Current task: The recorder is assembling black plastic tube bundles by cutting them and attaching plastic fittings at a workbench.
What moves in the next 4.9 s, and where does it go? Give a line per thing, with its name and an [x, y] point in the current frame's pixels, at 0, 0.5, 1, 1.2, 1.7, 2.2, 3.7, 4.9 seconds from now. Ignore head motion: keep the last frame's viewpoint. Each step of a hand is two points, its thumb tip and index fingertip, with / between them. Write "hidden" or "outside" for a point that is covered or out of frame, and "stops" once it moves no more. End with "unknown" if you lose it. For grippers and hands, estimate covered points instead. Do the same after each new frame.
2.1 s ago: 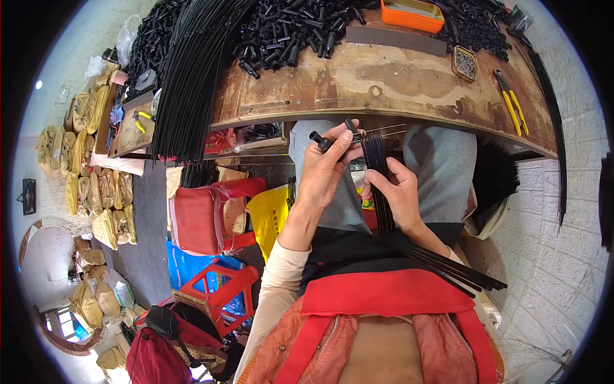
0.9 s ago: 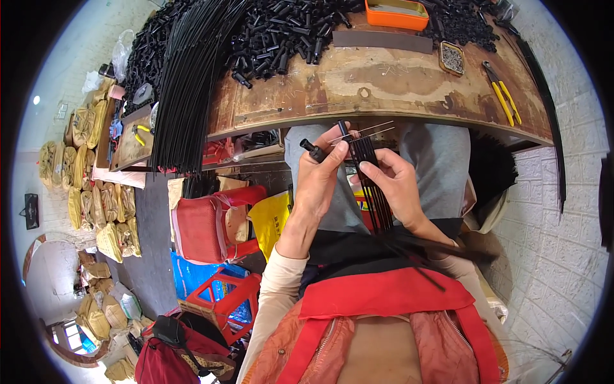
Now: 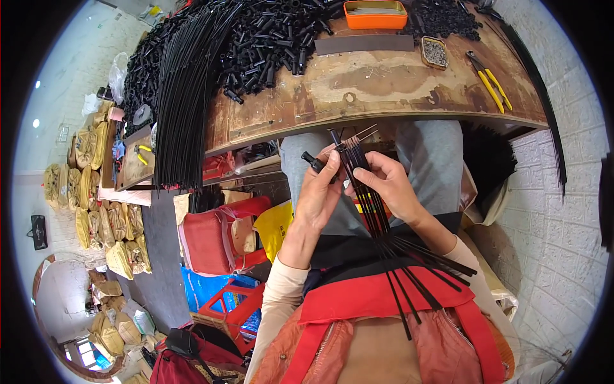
bundle of black umbrella ribs: [382, 235] [379, 236] [376, 240] [378, 242] [379, 244] [379, 246] [324, 176] [311, 166]
black plastic tube fitting: [313, 161] [318, 167] [328, 126] [326, 119] [331, 120] [330, 124] [295, 125] [283, 119]
left hand: [334, 151]/[345, 142] [335, 154]/[352, 144] [326, 127]/[354, 123] [334, 130]/[329, 118] [334, 131]/[331, 118] [337, 137]/[330, 120] [299, 157]/[300, 140] [294, 152]/[293, 130]
right hand: [358, 172]/[352, 172] [359, 173]/[347, 165] [358, 177]/[345, 162] [358, 175]/[346, 161] [359, 174]/[346, 160] [358, 172]/[346, 160] [333, 169]/[328, 160] [319, 160]/[317, 158]

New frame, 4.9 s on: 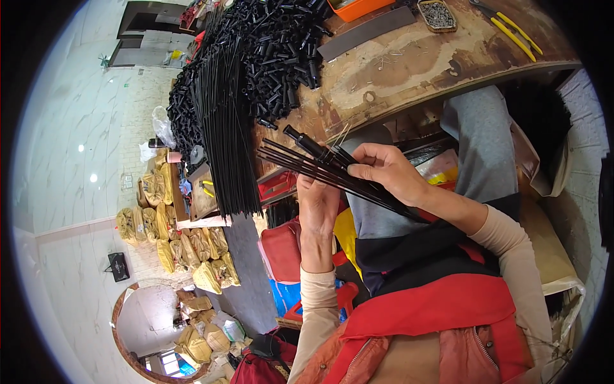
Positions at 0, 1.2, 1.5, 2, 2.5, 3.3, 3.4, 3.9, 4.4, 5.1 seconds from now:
bundle of black umbrella ribs: [345, 180] [343, 164] [332, 171] [339, 167] [339, 170] [345, 177] [343, 181] [353, 177] [371, 177] [390, 166]
black plastic tube fitting: [306, 142] [321, 116] [313, 124] [313, 118] [315, 130] [318, 146] [316, 152] [327, 149] [355, 154] [380, 131]
yellow-handled cutting pliers: [508, 27] [508, 27] [508, 27] [508, 27] [508, 27] hidden hidden hidden [492, 23] [450, 167]
left hand: [324, 171]/[320, 148] [338, 146]/[341, 136] [344, 149]/[334, 138] [349, 144]/[345, 136] [354, 147]/[351, 142] [353, 163]/[358, 158] [351, 170]/[358, 165] [361, 162]/[371, 159] [386, 174]/[387, 172] [408, 161]/[413, 136]
right hand: [351, 172]/[350, 170] [358, 155]/[353, 148] [353, 159]/[352, 148] [354, 156]/[356, 148] [359, 163]/[366, 154] [359, 169]/[343, 168] [360, 171]/[340, 170] [370, 166]/[349, 163] [493, 45]/[503, 20] [464, 167]/[436, 140]

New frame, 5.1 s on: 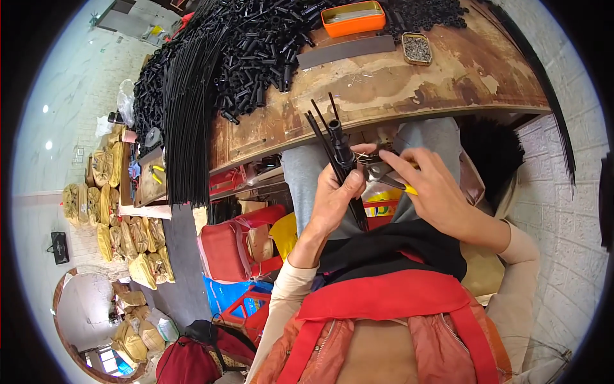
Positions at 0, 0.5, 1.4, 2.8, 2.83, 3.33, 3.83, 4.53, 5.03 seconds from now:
bundle of black umbrella ribs: [343, 173] [345, 189] [332, 183] [327, 178] [327, 178] [331, 186] [331, 186] [329, 179] [332, 180]
black plastic tube fitting: [340, 140] [350, 166] [330, 155] [323, 149] [323, 149] [334, 163] [333, 158] [329, 147] [336, 150]
yellow-handled cutting pliers: [398, 180] [406, 207] [385, 211] [365, 165] [364, 166] [381, 201] [378, 206] [358, 187] [360, 193]
left hand: [362, 170]/[368, 149] [376, 202]/[381, 169] [346, 193]/[363, 169] [347, 174]/[343, 184] [348, 174]/[344, 185] [352, 196]/[345, 188] [350, 188]/[359, 154] [347, 178]/[362, 160] [353, 187]/[360, 171]
right hand: [411, 182]/[389, 155] [406, 219]/[393, 189] [391, 192]/[404, 230] [408, 162]/[375, 136] [407, 162]/[374, 136] [410, 194]/[392, 168] [407, 217]/[402, 191] [409, 189]/[405, 167] [399, 189]/[398, 171]

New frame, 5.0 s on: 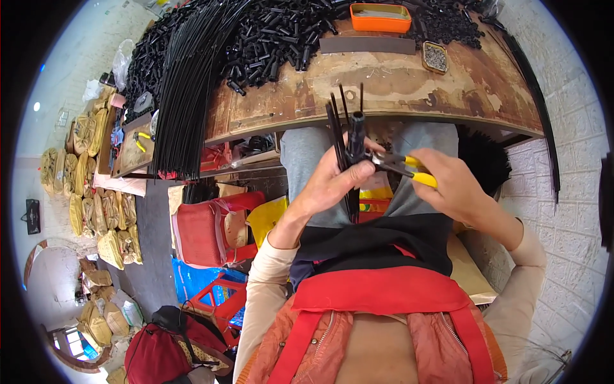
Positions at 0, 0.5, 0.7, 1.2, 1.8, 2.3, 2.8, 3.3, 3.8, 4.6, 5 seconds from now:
black plastic tube fitting: [357, 132] [352, 138] [354, 139] [362, 145] [365, 142] [361, 137] [359, 129] [360, 128] [353, 129] [359, 140] [364, 139]
yellow-handled cutting pliers: [407, 167] [399, 184] [403, 183] [409, 182] [405, 185] [406, 171] [430, 60] [451, 34] [430, 95] [423, 150] [411, 163]
left hand: [371, 171]/[376, 157] [367, 173]/[368, 161] [373, 173]/[370, 163] [378, 181]/[374, 168] [379, 177]/[376, 163] [376, 162]/[375, 147] [365, 147]/[381, 137] [367, 151]/[383, 141] [360, 152]/[377, 141] [346, 160]/[378, 141] [348, 157]/[382, 141]
right hand: [412, 180]/[413, 163] [400, 193]/[397, 200] [405, 192]/[400, 206] [413, 196]/[421, 203] [407, 193]/[404, 199] [405, 182]/[412, 183] [444, 62]/[442, 59] [440, 45]/[442, 51] [407, 107]/[401, 106] [384, 164]/[384, 159] [385, 162]/[387, 149]

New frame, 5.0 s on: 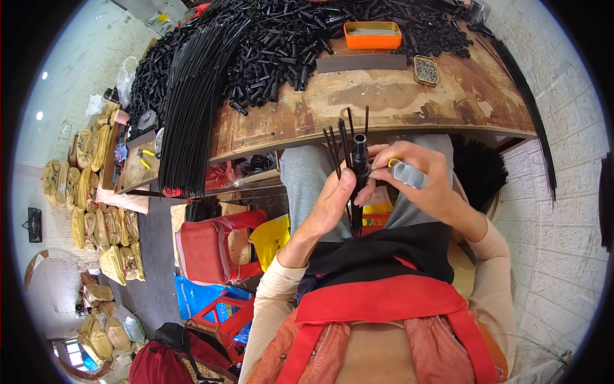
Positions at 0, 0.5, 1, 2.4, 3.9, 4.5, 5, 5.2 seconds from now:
bundle of black umbrella ribs: [352, 179] [345, 177] [346, 182] [294, 156] [358, 194] [364, 207] [381, 196] [377, 176]
yellow-handled cutting pliers: [404, 172] [398, 189] [403, 194] [436, 106] stops
left hand: [345, 170]/[377, 154] [333, 163]/[376, 169] [337, 172]/[374, 170] [213, 161]/[235, 132] [364, 182]/[355, 171] [366, 192]/[355, 186] [375, 192]/[375, 179] [375, 167]/[375, 156]
right hand: [381, 173]/[381, 161] [403, 201]/[396, 192] [401, 203]/[411, 219] [411, 185]/[398, 139] [366, 186]/[367, 164] [371, 199]/[383, 183] [388, 189]/[398, 171] [415, 124]/[410, 115]

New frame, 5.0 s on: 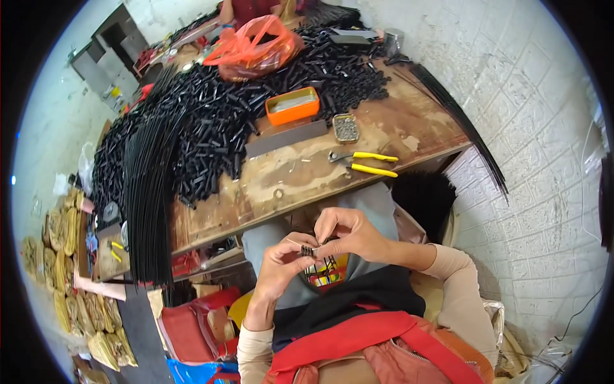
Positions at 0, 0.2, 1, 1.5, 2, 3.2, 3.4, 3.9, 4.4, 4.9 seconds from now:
bundle of black umbrella ribs: [319, 264] [314, 245] [331, 244] [324, 256] [324, 258] [321, 255] [295, 246] [272, 252] [267, 259] [266, 252]
small black plastic ring cap: hidden hidden [345, 159] [333, 205] [335, 213] [320, 209] [264, 212] [235, 213] [226, 224] [219, 218]
left hand: [314, 260]/[311, 250] [310, 237]/[308, 228] [339, 230]/[328, 231] [334, 235]/[336, 209] [331, 233]/[332, 219] [320, 229]/[314, 221] [283, 228]/[267, 215] [251, 226]/[229, 208] [242, 232]/[228, 217] [230, 227]/[223, 208]
right hand: [322, 257]/[327, 240] [339, 186]/[334, 179] [350, 154]/[345, 155] [346, 203]/[338, 199] [348, 210]/[344, 207] [327, 229]/[326, 213] [292, 223]/[287, 193] [275, 246]/[274, 240] [269, 251]/[269, 247] [279, 253]/[280, 250]

